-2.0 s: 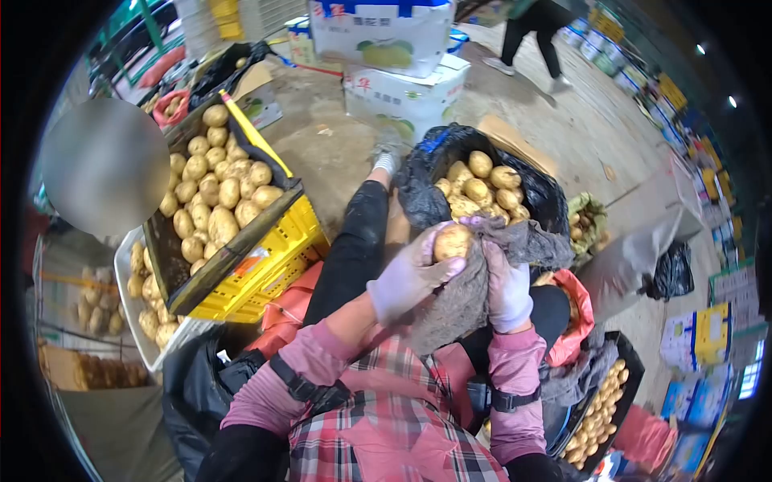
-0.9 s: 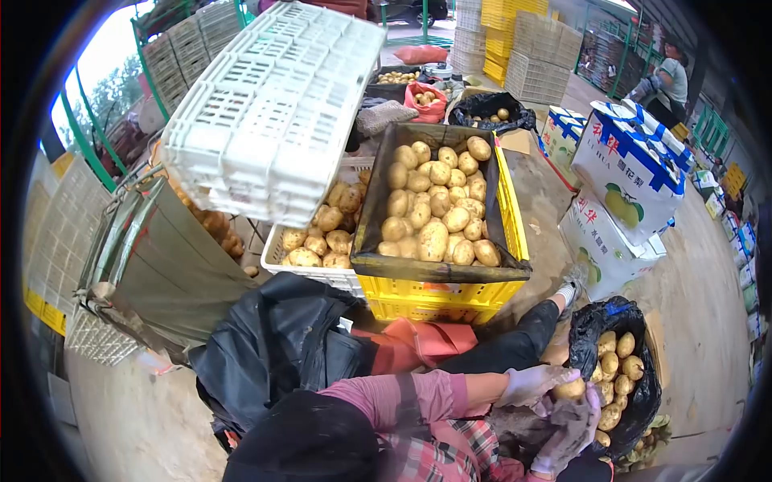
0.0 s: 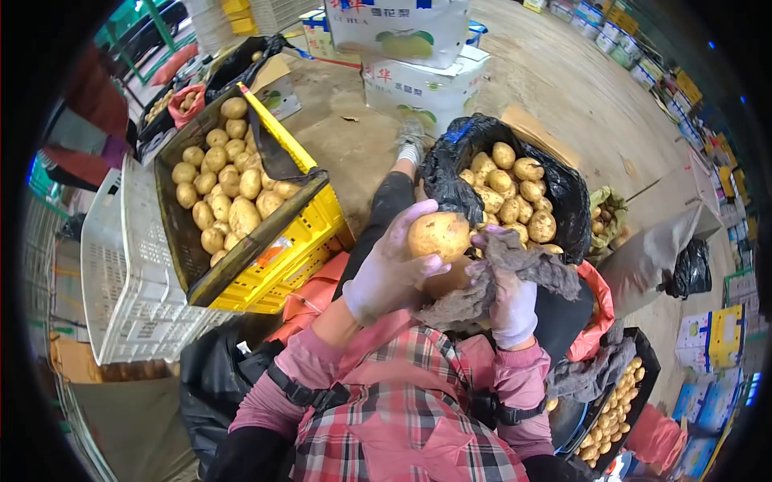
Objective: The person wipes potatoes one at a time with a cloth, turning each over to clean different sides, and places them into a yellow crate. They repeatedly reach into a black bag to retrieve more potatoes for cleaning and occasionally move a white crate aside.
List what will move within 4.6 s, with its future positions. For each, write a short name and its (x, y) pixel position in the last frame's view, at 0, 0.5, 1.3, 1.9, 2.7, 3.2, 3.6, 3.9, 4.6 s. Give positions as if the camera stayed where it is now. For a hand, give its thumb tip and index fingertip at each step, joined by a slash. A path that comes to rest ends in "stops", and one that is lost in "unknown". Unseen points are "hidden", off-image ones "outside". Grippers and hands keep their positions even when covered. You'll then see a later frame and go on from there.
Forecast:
gray wiping cloth: (497, 275) (497, 265) (473, 236) (467, 246) (510, 262) (568, 241) (572, 237) (560, 245) (508, 278)
round yellow potato: (439, 236) (460, 259) (442, 265) hidden hidden hidden hidden hidden hidden
oval yellow potato: hidden hidden hidden hidden hidden hidden (511, 186) (539, 194) (482, 264)
left hand: (444, 261)/(433, 207) (458, 283)/(455, 236) (439, 250)/(449, 239) (442, 259)/(456, 256) (441, 241)/(446, 212) (520, 190)/(516, 177) (510, 190)/(513, 176) (535, 220)/(550, 180) (483, 307)/(493, 240)
right hand: (497, 254)/(487, 237) (475, 260)/(471, 242) (448, 230)/(453, 228) (447, 256)/(456, 238) (539, 208)/(524, 208) (590, 216)/(573, 209) (588, 215)/(575, 210) (572, 212)/(561, 204) (512, 254)/(501, 247)

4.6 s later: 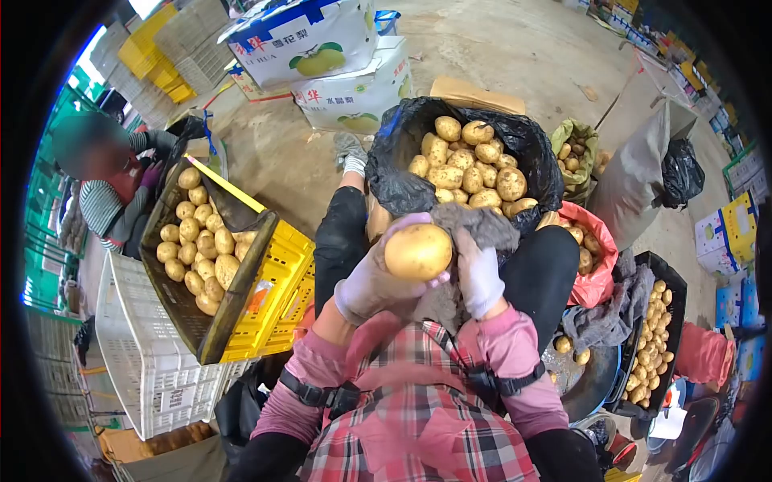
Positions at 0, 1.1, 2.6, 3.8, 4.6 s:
gray wiping cloth: (464, 253) (445, 269) (465, 252) (470, 234) (431, 261)
oval yellow potato: (419, 251) (387, 280) hidden hidden hidden
left hand: (431, 293)/(427, 222) (363, 250)/(400, 251) (493, 145)/(490, 129) (380, 164)/(410, 154) (413, 246)/(428, 231)
right hand: (460, 227)/(448, 223) (440, 233)/(431, 230) (475, 235)/(483, 237) (479, 212)/(478, 189) (441, 245)/(441, 224)

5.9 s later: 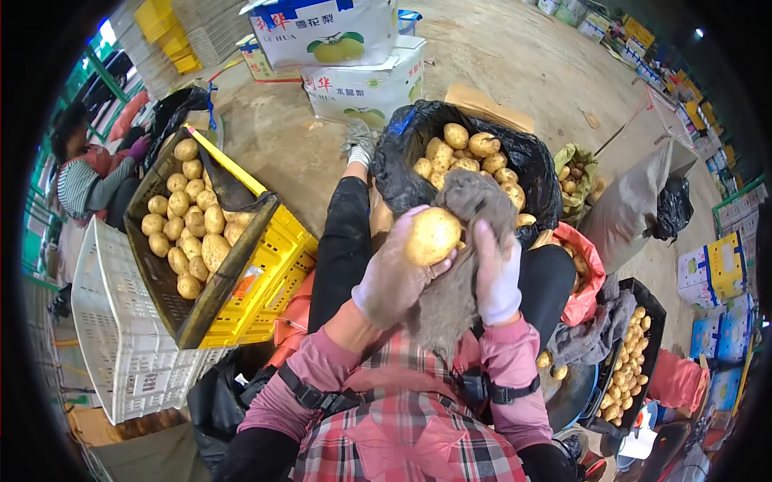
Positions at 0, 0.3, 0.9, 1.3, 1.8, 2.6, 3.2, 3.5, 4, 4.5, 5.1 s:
gray wiping cloth: (464, 253) (456, 248) (457, 258) (446, 256) (445, 282) (494, 247) (521, 220) (537, 203) (522, 226) (490, 258) (475, 262)
oval yellow potato: (432, 236) (428, 242) (430, 243) (420, 245) (415, 255) hidden hidden hidden hidden hidden hidden
large round rough potato: hidden hidden hidden hidden hidden hidden hidden (465, 140) (504, 165) (440, 209) (100, 343)
left hand: (436, 245)/(439, 216) (424, 237)/(436, 217) (432, 251)/(450, 231) (427, 258)/(433, 228) (393, 235)/(425, 245) (403, 162)/(406, 159) (488, 155)/(482, 131) (489, 166)/(483, 140) (513, 159)/(506, 159) (405, 184)/(438, 185) (80, 366)/(87, 332)
right hand: (468, 224)/(466, 211) (463, 210)/(460, 205) (474, 214)/(468, 220) (451, 216)/(461, 223) (450, 221)/(443, 211) (530, 196)/(522, 199) (526, 202)/(525, 191) (535, 200)/(534, 190) (546, 198)/(537, 187) (543, 218)/(522, 197) (516, 205)/(498, 189)

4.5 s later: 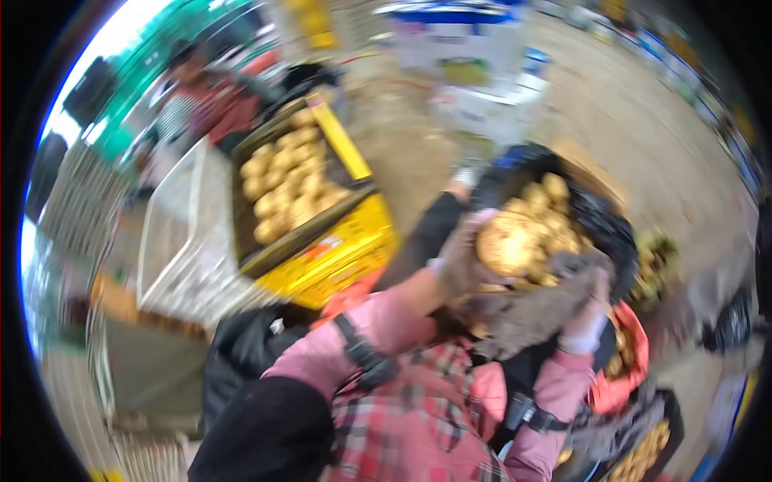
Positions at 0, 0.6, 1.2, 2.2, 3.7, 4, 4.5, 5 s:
gray wiping cloth: (540, 307) (528, 309) (570, 300) (596, 279) (523, 270) (508, 279) (505, 300) (501, 300)
large round rough potato: (509, 243) (171, 234) hidden hidden hidden hidden hidden hidden
plump yellow potato: hidden hidden hidden (574, 219) (490, 262) (481, 276) (480, 288) (476, 272)
left hand: (485, 209)/(515, 222) (140, 243)/(161, 221) (440, 176)/(446, 167) (580, 207)/(579, 209) (471, 231)/(501, 240) (481, 267)/(501, 254) (480, 278)/(503, 265) (472, 248)/(503, 258)
right hand: (601, 286)/(589, 260) (583, 266)/(571, 246) (638, 285)/(633, 267) (632, 278)/(621, 262) (502, 274)/(497, 269) (500, 275)/(505, 283) (518, 267)/(518, 290) (519, 269)/(515, 296)

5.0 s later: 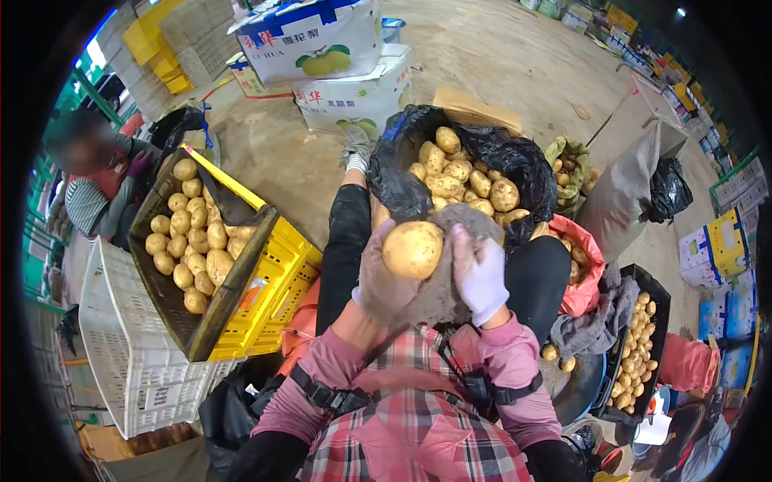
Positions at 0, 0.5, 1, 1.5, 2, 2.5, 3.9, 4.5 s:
gray wiping cloth: (449, 265) (467, 273) (451, 256) (438, 288) (458, 273) (500, 239) (484, 207) (456, 268)
plump yellow potato: (413, 249) (420, 249) (413, 251) (320, 242) hidden hidden hidden hidden
large golden potato: hidden hidden hidden hidden hidden (452, 187) (450, 202) (413, 253)
left hand: (398, 229)/(432, 225) (420, 250)/(426, 222) (434, 271)/(427, 224) (304, 238)/(314, 216) (183, 272)/(178, 261) (465, 190)/(456, 183) (441, 176)/(460, 182) (404, 248)/(412, 233)
right hand: (453, 229)/(459, 255) (489, 238)/(477, 228) (431, 273)/(431, 247) (468, 232)/(464, 225) (498, 208)/(481, 201) (540, 197)/(525, 189) (464, 217)/(467, 191) (472, 233)/(460, 218)

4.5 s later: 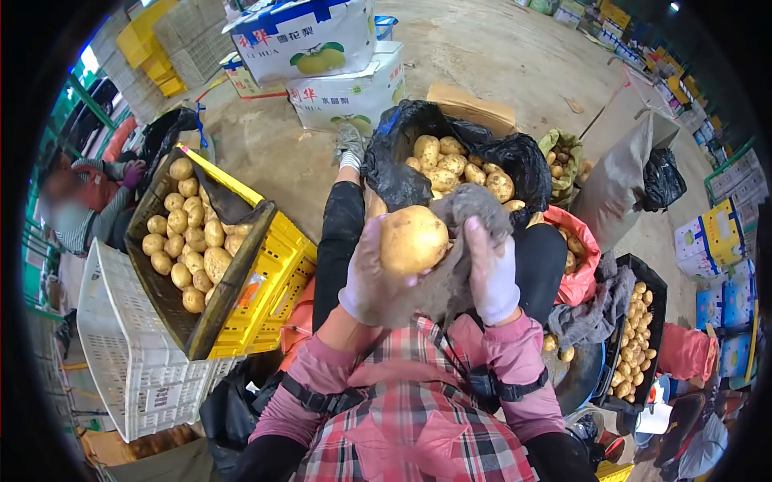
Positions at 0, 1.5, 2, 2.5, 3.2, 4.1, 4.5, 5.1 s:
gray wiping cloth: (456, 253) (446, 269) (451, 244) (538, 222) (501, 257) (523, 231) (499, 205) (522, 209)
large golden potato: (413, 240) (306, 248) hidden hidden hidden hidden hidden hidden
long potato with dirt patches: hidden hidden hidden hidden hidden (507, 191) (469, 193) (439, 204)
left hand: (405, 235)/(411, 221) (268, 233)/(312, 212) (202, 226)/(211, 239) (243, 191)/(245, 197) (268, 195)/(258, 190) (460, 205)/(447, 179) (476, 209)/(467, 177) (420, 190)/(443, 185)
right hand: (470, 217)/(458, 204) (470, 209)/(461, 209) (475, 185)/(468, 177) (581, 178)/(572, 182) (511, 195)/(517, 191) (528, 188)/(507, 189) (491, 198)/(501, 208) (553, 175)/(551, 159)

